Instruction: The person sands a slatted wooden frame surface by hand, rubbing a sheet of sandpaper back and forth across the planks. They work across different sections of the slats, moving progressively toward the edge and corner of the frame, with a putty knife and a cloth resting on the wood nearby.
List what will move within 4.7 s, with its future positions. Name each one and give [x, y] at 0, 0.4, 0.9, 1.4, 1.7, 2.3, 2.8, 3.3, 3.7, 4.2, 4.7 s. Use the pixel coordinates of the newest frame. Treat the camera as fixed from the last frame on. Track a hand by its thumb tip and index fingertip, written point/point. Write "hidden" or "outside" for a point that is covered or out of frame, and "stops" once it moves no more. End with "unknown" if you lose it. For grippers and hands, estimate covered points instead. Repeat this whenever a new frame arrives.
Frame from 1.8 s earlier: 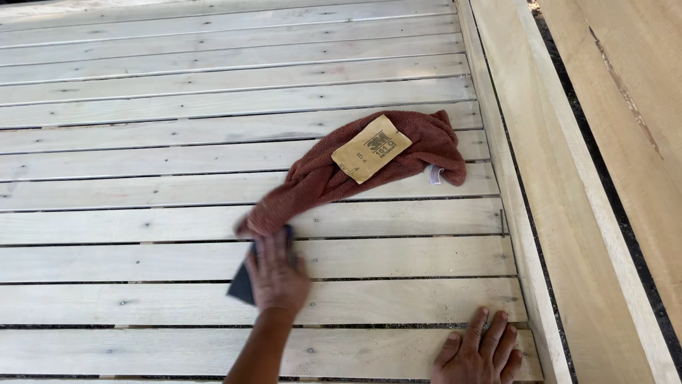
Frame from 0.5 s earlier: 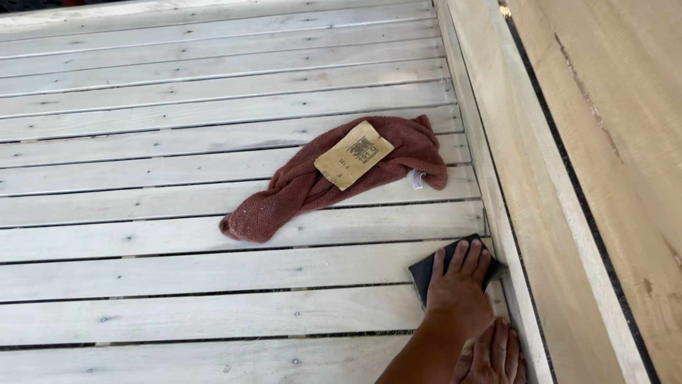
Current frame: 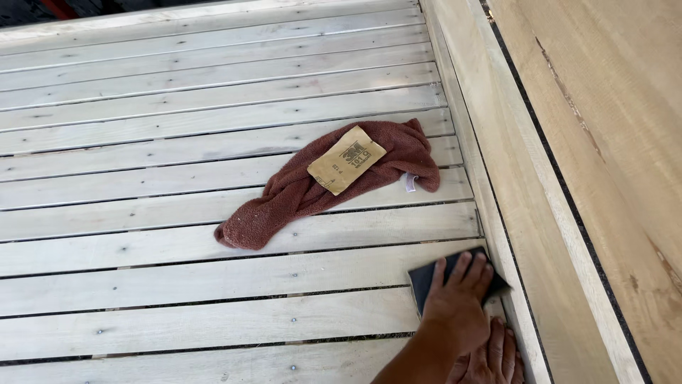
dark folded sandpaper sheet: [457, 281] [455, 271] [338, 299] [225, 326] [434, 303] [420, 327] [437, 326] [452, 338] [467, 354] [295, 319] [268, 319]
left hand: [482, 310]/[483, 268] [481, 291]/[481, 250] [363, 304]/[353, 262] [266, 315]/[245, 279] [460, 345]/[457, 296] [453, 355]/[451, 309] [467, 359]/[478, 319] [479, 371]/[493, 328] outside/[510, 345] [331, 315]/[324, 278] [292, 328]/[301, 287]
right hand: [458, 346]/[483, 319] [467, 345]/[488, 320] [465, 348]/[490, 320] [465, 345]/[491, 318] [464, 347]/[489, 319] [462, 349]/[492, 320] [469, 350]/[508, 325] outside/[529, 365] outside/[529, 373] outside/[520, 369] outside/[500, 367]

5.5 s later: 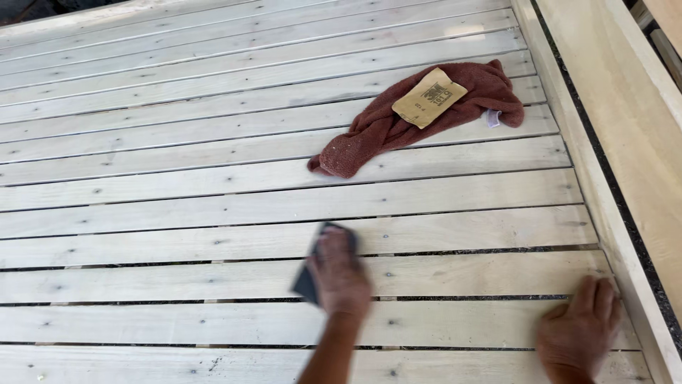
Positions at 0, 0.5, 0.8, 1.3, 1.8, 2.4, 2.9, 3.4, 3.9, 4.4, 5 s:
dark folded sandpaper sheet: [325, 265] [265, 286] [302, 289] [294, 300] [289, 308] [283, 272] [308, 278] [283, 290] [303, 272] [299, 273] [297, 263]
left hand: [357, 260]/[339, 229] [302, 280]/[289, 252] [331, 303]/[325, 270] [323, 312]/[321, 275] [317, 321]/[318, 283] [314, 279]/[311, 248] [338, 287]/[332, 254] [308, 290]/[304, 279] [321, 276]/[327, 273] [317, 285]/[326, 281] [312, 280]/[320, 277]
right hand: [559, 302]/[584, 278] [478, 296]/[515, 279] [478, 295]/[516, 279] [476, 296]/[515, 279] stops

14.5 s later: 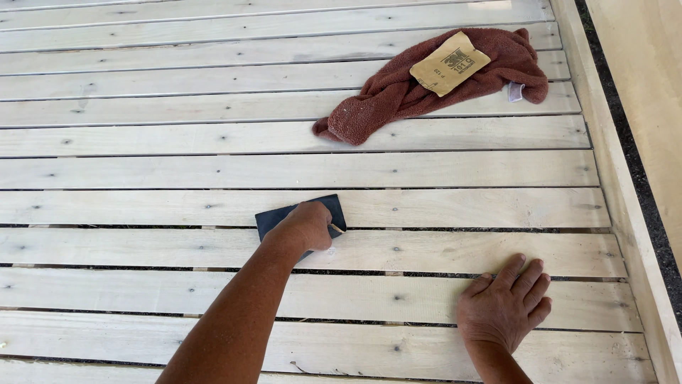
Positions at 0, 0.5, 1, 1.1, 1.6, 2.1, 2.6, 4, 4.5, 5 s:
dark folded sandpaper sheet: [300, 225] [301, 226] [300, 226] [300, 226] [299, 227] [300, 228] [304, 248] [306, 238] stops
left hand: [323, 246]/[328, 230] [326, 245]/[325, 235] [327, 247]/[326, 236] [327, 248]/[323, 237] [328, 245]/[321, 233] [330, 244]/[322, 233] [327, 256]/[333, 251] [317, 258]/[329, 255] stops

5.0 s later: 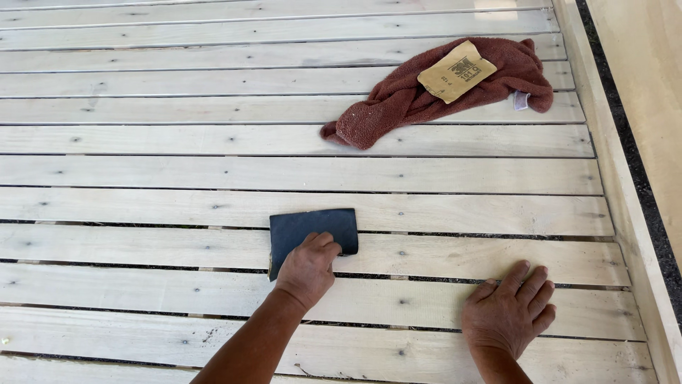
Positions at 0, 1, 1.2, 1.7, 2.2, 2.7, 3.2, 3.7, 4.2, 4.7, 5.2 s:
dark folded sandpaper sheet: [312, 240] [310, 244] [311, 247] [311, 246] [310, 248] [257, 247] [284, 239] [399, 241] [543, 258] [488, 248] [413, 249]
left hand: [324, 260]/[333, 260] [325, 258]/[335, 257] [326, 259]/[334, 258] [327, 262]/[335, 261] [327, 260]/[334, 256] [298, 252]/[288, 222] [316, 255]/[312, 215] [427, 271]/[431, 230] [574, 299]/[574, 252] [521, 273]/[516, 227] [449, 252]/[438, 216]
right hand: [491, 281]/[529, 264] [492, 280]/[529, 263] [491, 282]/[529, 264] [491, 280]/[530, 264] [490, 282]/[529, 265] [491, 283]/[529, 264] [491, 280]/[528, 262] [513, 292]/[538, 266] [573, 312]/[608, 290] [570, 311]/[607, 292] [576, 312]/[615, 295]

